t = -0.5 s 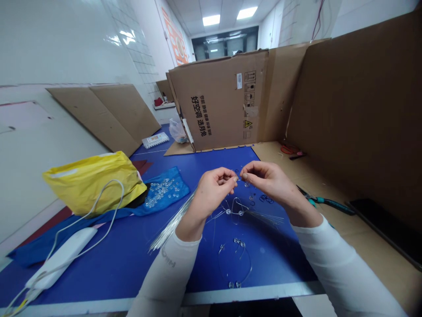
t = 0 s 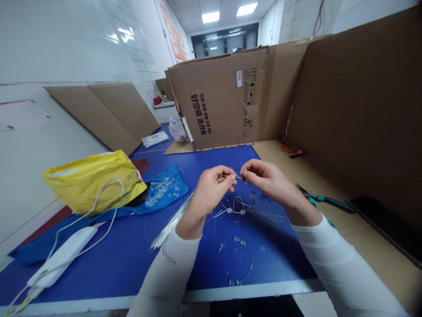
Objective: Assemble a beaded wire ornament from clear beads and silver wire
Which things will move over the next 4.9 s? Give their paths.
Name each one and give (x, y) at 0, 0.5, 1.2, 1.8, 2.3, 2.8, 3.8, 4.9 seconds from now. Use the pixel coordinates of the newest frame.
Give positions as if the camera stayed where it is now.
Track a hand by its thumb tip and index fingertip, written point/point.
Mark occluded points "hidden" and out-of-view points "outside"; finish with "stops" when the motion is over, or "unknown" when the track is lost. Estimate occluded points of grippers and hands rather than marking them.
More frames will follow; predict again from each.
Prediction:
silver wire ornament with clear beads: (238, 195) (238, 187) (242, 182) (219, 182) (201, 202) (206, 206) (226, 186) (233, 194)
left hand: (237, 175)/(236, 177) (226, 163)/(232, 161) (233, 172)/(232, 173) (211, 171)/(206, 173) (192, 194)/(187, 196) (197, 197)/(196, 198) (226, 174)/(226, 171) (228, 169)/(233, 172)
right hand: (243, 173)/(242, 178) (247, 164)/(248, 167) (251, 160)/(254, 164) (246, 184)/(246, 185) (245, 243)/(243, 241) (246, 238)/(244, 238) (245, 163)/(244, 164) (243, 169)/(246, 173)

